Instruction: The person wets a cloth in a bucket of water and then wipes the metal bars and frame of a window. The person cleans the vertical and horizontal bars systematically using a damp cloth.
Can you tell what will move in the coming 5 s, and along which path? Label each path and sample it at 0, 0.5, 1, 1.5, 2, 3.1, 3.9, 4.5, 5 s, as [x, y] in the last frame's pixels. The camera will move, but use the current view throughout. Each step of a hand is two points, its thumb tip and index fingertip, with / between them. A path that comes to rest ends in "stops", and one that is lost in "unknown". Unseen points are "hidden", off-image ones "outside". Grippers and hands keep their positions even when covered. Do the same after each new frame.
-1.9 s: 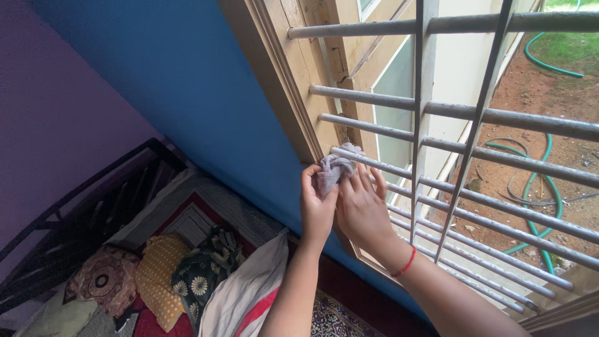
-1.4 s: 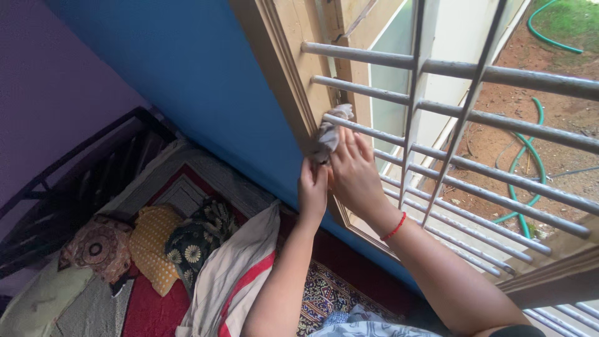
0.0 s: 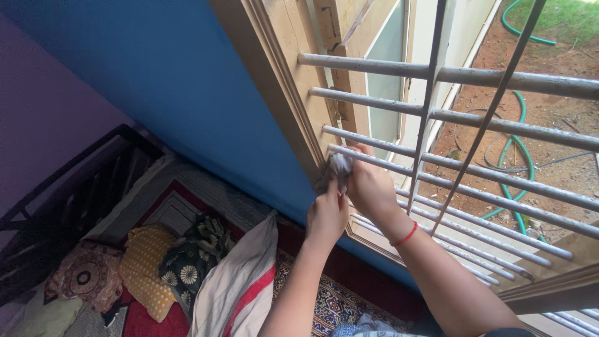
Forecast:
grey cleaning cloth: [339, 169] [347, 160] [326, 180] [344, 211] [334, 171] [340, 171] [337, 173] [341, 186] [344, 173]
left hand: [344, 197]/[332, 168] [356, 177]/[334, 149] [337, 195]/[327, 185] [341, 217]/[335, 212] [335, 203]/[326, 180] [345, 217]/[352, 208] [339, 205]/[333, 192] [329, 207]/[327, 192] [333, 198]/[335, 187]
right hand: [352, 172]/[347, 151] [348, 178]/[341, 137] [340, 192]/[325, 183] [353, 215]/[343, 199] [335, 173]/[342, 177] [349, 154]/[350, 153] [339, 166]/[347, 176] [351, 216]/[336, 200] [340, 193]/[349, 168]

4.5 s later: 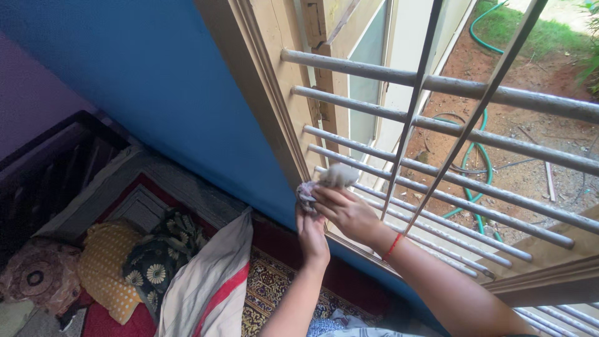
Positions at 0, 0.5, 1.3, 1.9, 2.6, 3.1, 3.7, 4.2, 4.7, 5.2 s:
grey cleaning cloth: [320, 186] [323, 173] [318, 198] [324, 199] [326, 182] [320, 201] [320, 202] [333, 223] [327, 200] [330, 214]
left hand: [307, 207]/[305, 191] [312, 197]/[313, 186] [316, 224]/[319, 217] [323, 218]/[322, 194] [320, 213]/[323, 194] [309, 231]/[308, 220] [316, 234]/[317, 220] [322, 233]/[321, 228] [318, 219]/[318, 201] [330, 231]/[331, 218]
right hand: [329, 216]/[314, 200] [319, 192]/[329, 168] [329, 223]/[323, 206] [335, 204]/[333, 192] [326, 198]/[323, 179] [323, 212]/[321, 196] [326, 211]/[324, 203] [333, 240]/[342, 220] [322, 209]/[329, 191] [336, 230]/[333, 217]

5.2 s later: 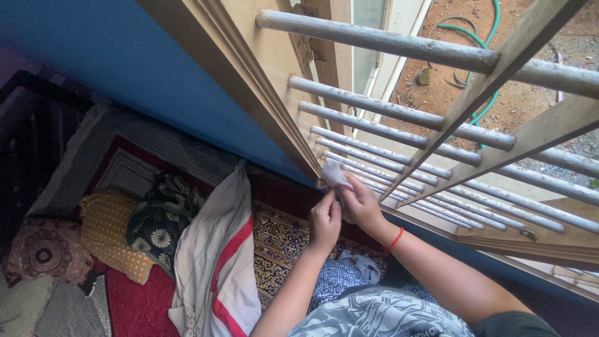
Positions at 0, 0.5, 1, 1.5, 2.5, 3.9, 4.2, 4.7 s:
grey cleaning cloth: [334, 175] [324, 158] [323, 164] [323, 165] [337, 180] [331, 177] [330, 174] [320, 174]
left hand: [337, 199]/[337, 183] [321, 183]/[326, 179] [313, 181]/[319, 180] [312, 177]/[320, 172] [340, 206]/[340, 203] [325, 191]/[333, 184] [321, 185]/[326, 180] [305, 196]/[309, 190]
right hand: [343, 193]/[338, 177] [323, 180]/[334, 149] [311, 181]/[328, 156] [313, 168]/[324, 156] [341, 202]/[333, 189] [336, 172]/[328, 172] [333, 164]/[324, 169] [309, 183]/[324, 163]

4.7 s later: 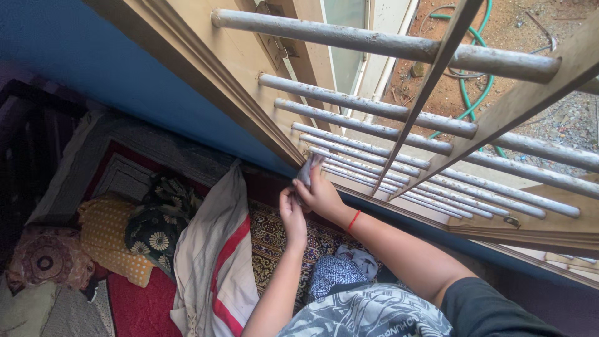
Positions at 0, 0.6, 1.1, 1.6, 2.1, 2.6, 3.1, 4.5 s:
grey cleaning cloth: [309, 170] [312, 168] [337, 193] [327, 178] [320, 177] [304, 185] [312, 182] [320, 177]
left hand: [296, 193]/[299, 187] [297, 192]/[300, 184] [326, 207]/[329, 196] [321, 195]/[324, 185] [317, 202]/[322, 196] [314, 211]/[318, 204] [312, 208]/[311, 196] [322, 215]/[322, 199]
right hand: [298, 180]/[313, 160] [301, 168]/[310, 156] [333, 183]/[330, 180] [329, 165]/[320, 165] [326, 165]/[317, 166] [302, 185]/[310, 171] [303, 192]/[313, 177] [315, 186]/[324, 181]

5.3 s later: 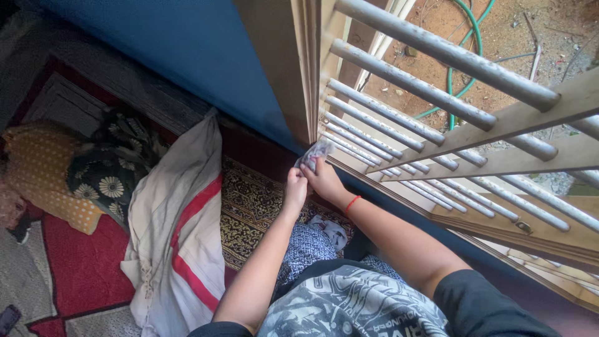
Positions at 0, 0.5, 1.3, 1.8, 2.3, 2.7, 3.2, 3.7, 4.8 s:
grey cleaning cloth: [314, 154] [314, 154] [331, 169] [326, 150] [330, 142] [325, 151] [340, 161] [346, 164] [417, 200]
left hand: [305, 179]/[306, 173] [310, 176]/[307, 156] [319, 171]/[320, 168] [327, 160]/[324, 150] [321, 157]/[322, 154] [321, 162]/[320, 162] [313, 171]/[316, 163] [336, 200]/[339, 193] [404, 214]/[404, 203]
right hand: [303, 168]/[313, 160] [309, 159]/[316, 152] [334, 165]/[339, 168] [335, 142]/[339, 128] [325, 154]/[332, 137] [328, 162]/[330, 146] [317, 168]/[329, 148] [348, 178]/[347, 157] [421, 213]/[428, 194]

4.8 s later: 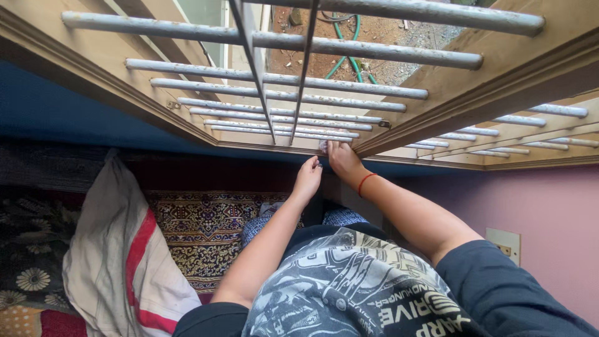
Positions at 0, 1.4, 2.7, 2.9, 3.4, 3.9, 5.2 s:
grey cleaning cloth: [325, 146] [342, 141] [344, 112] [360, 100] [348, 121] [383, 98] [346, 136]
left hand: [321, 163]/[318, 154] [346, 146]/[343, 130] [339, 124]/[338, 110] [354, 109]/[358, 97] [341, 129]/[348, 130] [361, 105]/[366, 98] [334, 160]/[341, 141]
right hand: [333, 155]/[330, 137] [384, 142]/[387, 133] [381, 147]/[379, 140] [382, 146]/[380, 141] [379, 144]/[376, 138] [378, 140]/[382, 134] [385, 166]/[397, 159]

